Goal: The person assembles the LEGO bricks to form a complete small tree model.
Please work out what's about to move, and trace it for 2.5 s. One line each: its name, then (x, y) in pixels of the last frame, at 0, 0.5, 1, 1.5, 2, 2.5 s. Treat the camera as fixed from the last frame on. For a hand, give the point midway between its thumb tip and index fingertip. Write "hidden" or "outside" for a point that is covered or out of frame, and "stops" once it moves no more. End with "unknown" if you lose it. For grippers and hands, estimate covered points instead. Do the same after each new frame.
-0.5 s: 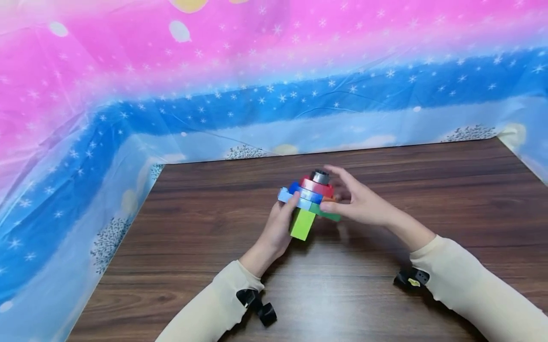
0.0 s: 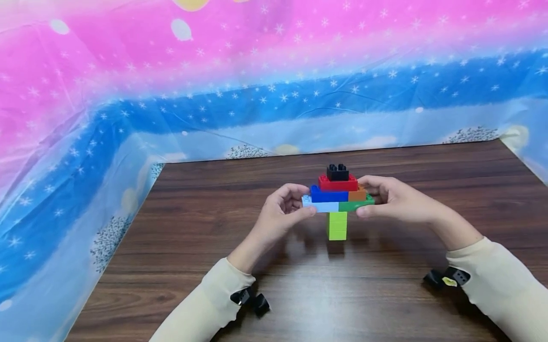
multicolored LEGO tree model: (338, 201) (336, 208) (334, 209) (333, 207) stops

